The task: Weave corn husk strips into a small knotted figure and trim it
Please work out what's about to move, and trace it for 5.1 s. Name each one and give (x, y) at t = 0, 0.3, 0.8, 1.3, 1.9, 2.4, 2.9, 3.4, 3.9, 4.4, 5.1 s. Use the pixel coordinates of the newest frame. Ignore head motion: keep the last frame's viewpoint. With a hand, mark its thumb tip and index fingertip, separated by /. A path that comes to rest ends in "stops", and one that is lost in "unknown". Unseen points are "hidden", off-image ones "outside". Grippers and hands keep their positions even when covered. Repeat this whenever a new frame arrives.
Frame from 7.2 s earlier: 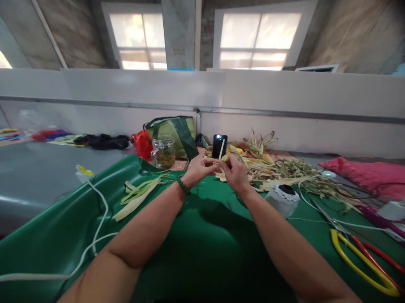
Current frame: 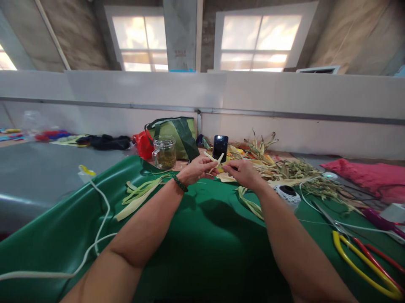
woven corn husk strips: (218, 163) (217, 164) (220, 167) (220, 170) (218, 167) (218, 164) (211, 159) (209, 161) (207, 162) (215, 162) (213, 164)
left hand: (223, 162)/(218, 167) (222, 159)/(216, 166) (231, 173)/(221, 178) (230, 173)/(220, 181) (227, 161)/(223, 174) (224, 160)/(219, 170) (219, 157)/(217, 162) (215, 155)/(214, 160) (212, 150)/(213, 161) (222, 163)/(215, 169) (219, 157)/(215, 168)
right hand: (222, 166)/(230, 175) (222, 168)/(229, 177) (222, 162)/(224, 168) (221, 163)/(222, 166) (228, 155)/(232, 166) (220, 166)/(226, 177) (213, 167)/(216, 178) (208, 178)/(211, 186) (209, 175)/(214, 186) (212, 171)/(217, 175) (217, 165)/(221, 176)

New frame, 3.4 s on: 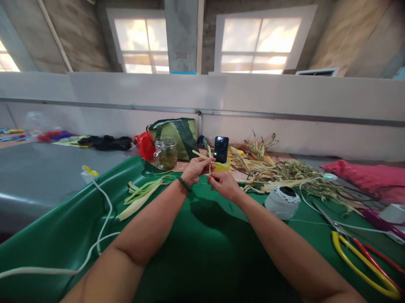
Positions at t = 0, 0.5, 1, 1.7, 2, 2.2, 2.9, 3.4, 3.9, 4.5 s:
woven corn husk strips: (209, 162) (208, 162) (216, 163) (214, 165) (220, 170) (220, 171) (219, 170) (219, 173) (226, 178) (223, 166)
left hand: (216, 156)/(215, 160) (213, 151)/(213, 161) (222, 163)/(216, 170) (220, 158)/(216, 169) (226, 173)/(222, 177) (227, 174)/(222, 178) (225, 165)/(222, 176) (224, 182)/(223, 184) (233, 184)/(228, 187) (211, 150)/(214, 158)
right hand: (209, 178)/(212, 186) (210, 176)/(215, 186) (213, 171)/(218, 175) (218, 166)/(222, 176) (221, 162)/(229, 177) (222, 160)/(230, 176) (228, 159)/(227, 170) (218, 169)/(220, 171) (223, 165)/(226, 170) (224, 165)/(225, 169)

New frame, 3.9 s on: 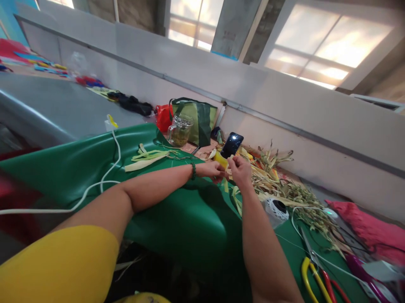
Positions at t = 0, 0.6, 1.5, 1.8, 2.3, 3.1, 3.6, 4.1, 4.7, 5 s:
woven corn husk strips: (226, 172) (228, 160) (229, 158) (228, 162) (223, 164) (224, 161) (226, 162) (220, 161) (226, 159) (226, 160)
left hand: (230, 179)/(224, 180) (222, 142)/(222, 150) (231, 164)/(227, 167) (230, 165)/(226, 168) (225, 170)/(219, 174) (230, 164)/(226, 169) (228, 164)/(225, 166) (220, 166)/(217, 170) (223, 162)/(228, 161) (225, 163)/(229, 162)
right hand: (228, 159)/(228, 165) (229, 159)/(228, 164) (231, 155)/(231, 165) (235, 156)/(236, 166) (225, 161)/(225, 166) (235, 155)/(233, 158) (233, 160)/(234, 170) (226, 163)/(217, 161) (223, 160)/(222, 163) (223, 162)/(223, 164)

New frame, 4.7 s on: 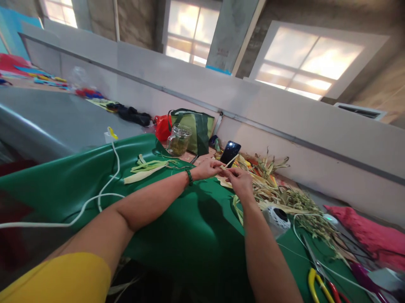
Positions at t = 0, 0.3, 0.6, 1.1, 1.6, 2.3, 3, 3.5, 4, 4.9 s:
woven corn husk strips: (225, 167) (225, 168) (225, 167) (223, 165) (226, 169) (226, 176) (228, 173) (224, 171) (223, 166) (228, 166)
left hand: (223, 171)/(227, 170) (225, 172)/(228, 170) (223, 170)/(230, 171) (226, 168)/(226, 169) (227, 173)/(229, 171) (224, 179)/(227, 178) (227, 183)/(229, 183) (225, 177)/(224, 177) (224, 171)/(222, 171) (230, 167)/(227, 168)
right hand: (222, 169)/(222, 172) (223, 171)/(222, 172) (222, 170)/(223, 172) (226, 171)/(219, 171) (226, 166)/(227, 171) (227, 173)/(226, 176) (227, 167)/(231, 175) (224, 170)/(223, 172) (222, 170)/(222, 174) (230, 164)/(238, 162)

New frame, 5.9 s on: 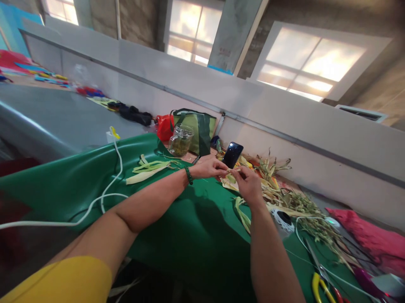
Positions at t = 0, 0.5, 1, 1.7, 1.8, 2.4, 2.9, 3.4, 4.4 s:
left hand: (231, 177)/(230, 177) (231, 176)/(230, 176) (229, 172)/(226, 166) (232, 175)/(223, 169) (231, 174)/(223, 169) (225, 176)/(231, 158) (233, 184)/(228, 184) (237, 179)/(229, 181) (231, 168)/(227, 169)
right hand: (230, 168)/(232, 175) (230, 169)/(234, 176) (235, 175)/(234, 175) (229, 170)/(229, 172) (229, 172)/(229, 175) (227, 171)/(227, 171) (233, 169)/(232, 169) (235, 167)/(236, 177) (220, 170)/(219, 178)

